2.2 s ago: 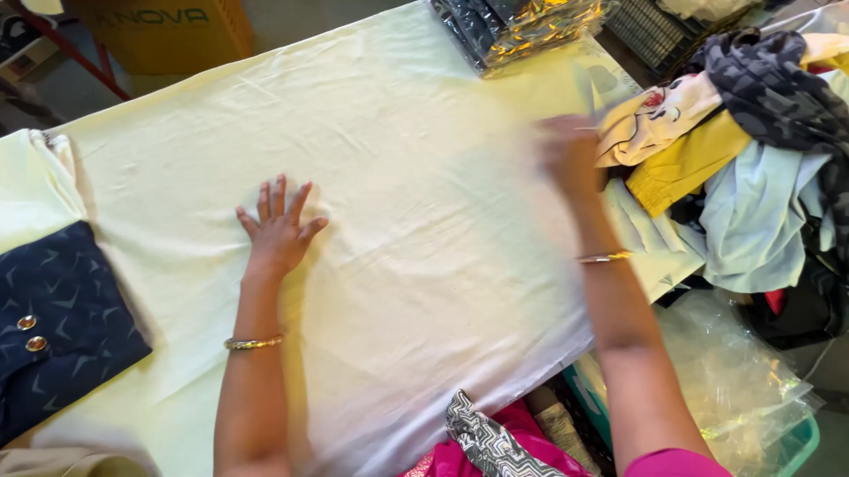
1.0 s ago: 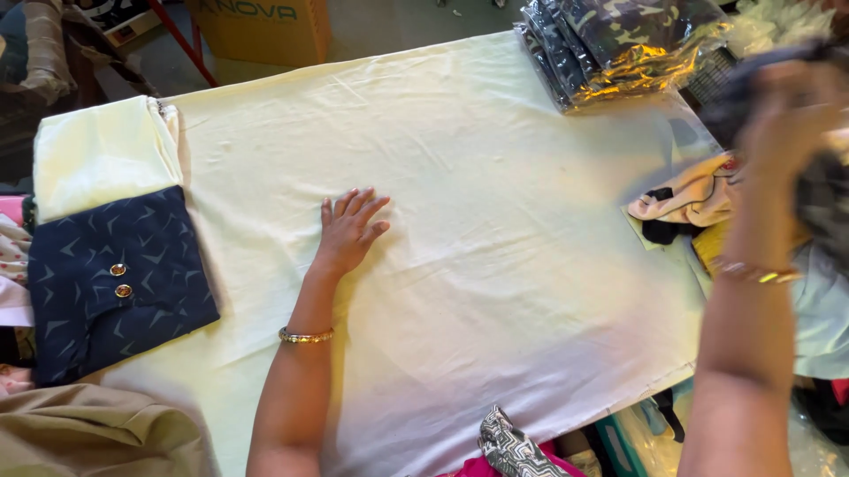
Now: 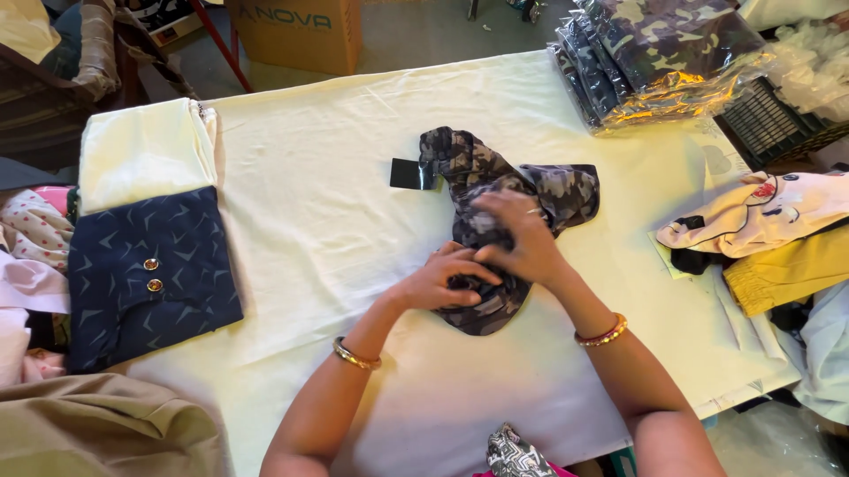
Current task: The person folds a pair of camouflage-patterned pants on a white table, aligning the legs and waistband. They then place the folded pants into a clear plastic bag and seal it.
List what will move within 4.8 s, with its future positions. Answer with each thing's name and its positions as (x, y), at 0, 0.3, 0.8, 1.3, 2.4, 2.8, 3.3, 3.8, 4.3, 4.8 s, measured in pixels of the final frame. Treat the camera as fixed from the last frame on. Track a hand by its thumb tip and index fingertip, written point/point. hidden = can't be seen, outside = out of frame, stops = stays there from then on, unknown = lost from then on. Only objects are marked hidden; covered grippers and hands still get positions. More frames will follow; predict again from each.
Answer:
camouflage pants: (488, 212) (491, 215) (426, 245) (419, 257) (446, 246) (450, 250) (425, 244) (430, 239) stops
left hand: (478, 302)/(492, 282) (423, 222)/(433, 222) (357, 210)/(309, 153) (309, 253)/(289, 181) (296, 236)/(279, 182) (285, 243)/(274, 189) (288, 223)/(272, 184) (293, 237)/(277, 179) (302, 231)/(286, 178) (286, 228)/(264, 189)
right hand: (483, 242)/(489, 191) (488, 249)/(479, 222) (473, 239)/(475, 222) (537, 274)/(509, 223) (549, 212)/(549, 203) (560, 212)/(558, 194) (579, 203)/(576, 171) (584, 163)/(596, 150) (622, 128)/(628, 97) (610, 254)/(592, 211)

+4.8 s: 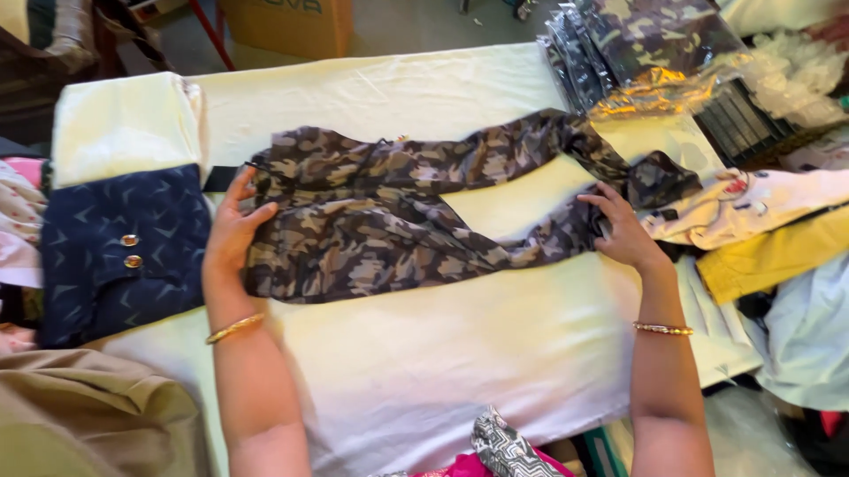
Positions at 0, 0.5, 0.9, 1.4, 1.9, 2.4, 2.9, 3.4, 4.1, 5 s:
camouflage pants: (418, 219) (416, 214) (436, 222) (440, 244) (454, 229) (462, 226) (472, 224) (463, 222) (472, 223) (480, 223)
left hand: (275, 209)/(252, 168) (267, 281)/(273, 233) (247, 296)/(263, 271) (239, 224)/(241, 207) (309, 179)/(283, 159) (309, 173)/(292, 154) (268, 144)/(263, 126) (340, 179)/(331, 152) (258, 165)/(264, 158) (366, 148)/(377, 144)
right hand: (597, 242)/(580, 199) (623, 200)/(619, 186) (697, 175)/(707, 176) (667, 168)/(659, 166) (575, 170)/(574, 152) (584, 160)/(594, 148) (665, 150)/(668, 138) (459, 186)/(462, 147) (435, 204)/(437, 169) (436, 207)/(436, 169)

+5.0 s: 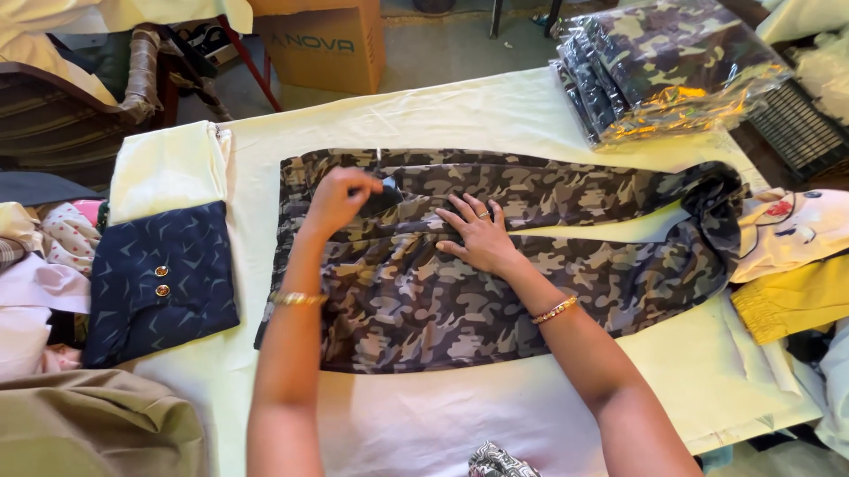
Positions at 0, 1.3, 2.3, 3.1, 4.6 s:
camouflage pants: (484, 262) (480, 253) (457, 268) (454, 275) (422, 223)
left hand: (369, 190)/(380, 186) (297, 221)/(280, 189) (240, 250)/(261, 233) (257, 294)/(249, 288) (223, 271)/(213, 231)
right hand: (438, 246)/(439, 209) (517, 139)/(516, 139) (551, 250)/(552, 241) (552, 327)/(554, 312) (575, 232)/(564, 224)

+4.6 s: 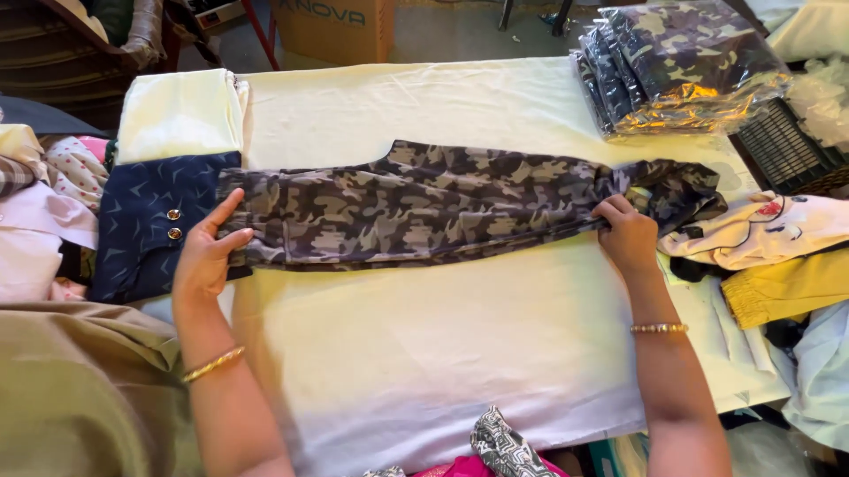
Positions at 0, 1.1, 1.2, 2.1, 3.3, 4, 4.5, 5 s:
camouflage pants: (458, 205) (453, 227) (454, 225) (473, 235) (460, 234) (440, 226) (411, 236) (407, 239)
folded navy patterned garment with gold buttons: (167, 223) (168, 225) (169, 221) (284, 55) (310, 108) (294, 108) stops
left hand: (251, 236)/(243, 195) (147, 246)/(93, 293) (164, 240)/(74, 290) (254, 55)/outside (260, 164)/(270, 152) (222, 257)/(190, 223) (181, 277)/(146, 246) (184, 275)/(152, 246)
right hand: (605, 228)/(595, 219) (592, 248)/(575, 229) (593, 246)/(575, 229) (595, 247)/(574, 228) (592, 245)/(569, 226) (601, 235)/(588, 226) (654, 234)/(652, 227) (639, 180)/(640, 165)

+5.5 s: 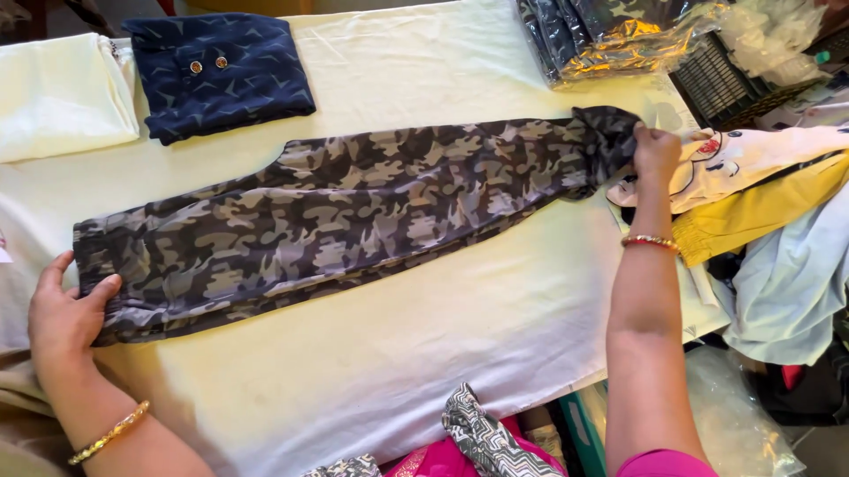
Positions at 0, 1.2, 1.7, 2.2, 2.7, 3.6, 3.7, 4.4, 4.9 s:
camouflage pants: (371, 209) (380, 212) (384, 214) (392, 205) (394, 200) (373, 191) (372, 193) (377, 207) (367, 195)
left hand: (118, 283)/(68, 257) (125, 287)/(81, 257) (124, 287)/(85, 259) (120, 282)/(80, 260) (129, 281)/(84, 237) (87, 269)/(70, 238) (91, 278)/(75, 242) (323, 202)/(331, 179) (331, 185)/(321, 150)
right hand: (637, 122)/(642, 134) (697, 149)/(703, 126) (475, 137)/(467, 126) (670, 159)/(693, 155) (689, 138)/(703, 137) (666, 144)/(670, 143) (669, 149)/(671, 143) (438, 195)/(437, 161) (606, 121)/(610, 119)

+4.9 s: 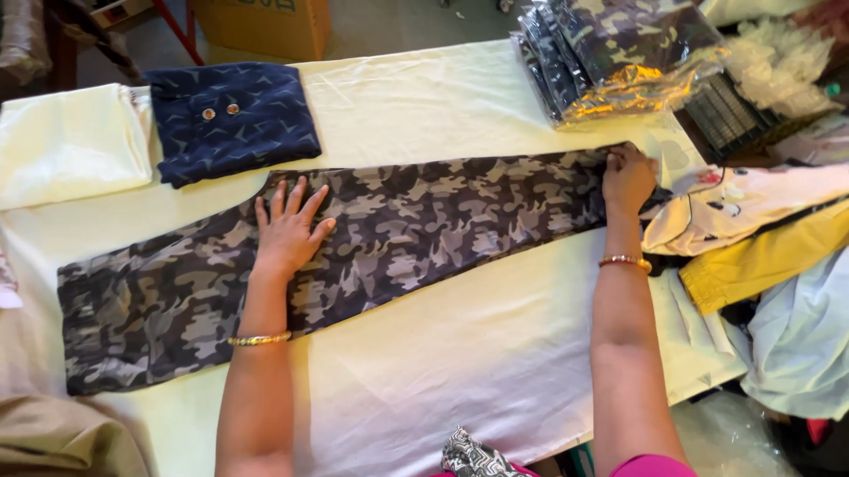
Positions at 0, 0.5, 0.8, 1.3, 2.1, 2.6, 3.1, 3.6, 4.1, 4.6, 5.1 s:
camouflage pants: (365, 236) (373, 229) (370, 230) (398, 244) (398, 244) (398, 244) (374, 239) (368, 234) (312, 269) (288, 278) (298, 277)
left hand: (334, 221)/(325, 187) (428, 277)/(443, 257) (413, 287)/(440, 272) (369, 215)/(350, 180) (220, 289)/(188, 258) (289, 281)/(263, 241) (266, 287)/(244, 247) (468, 283)/(468, 231) (378, 210)/(382, 191) (366, 258)/(372, 210) (371, 252)/(366, 204)
right hand: (609, 155)/(613, 153) (495, 185)/(504, 156) (482, 196)/(489, 156) (573, 163)/(591, 137) (400, 250)/(386, 204) (441, 204)/(440, 165) (634, 178)/(658, 166) (626, 174)/(649, 177) (432, 224)/(433, 194) (386, 276)/(375, 227) (499, 199)/(508, 165)

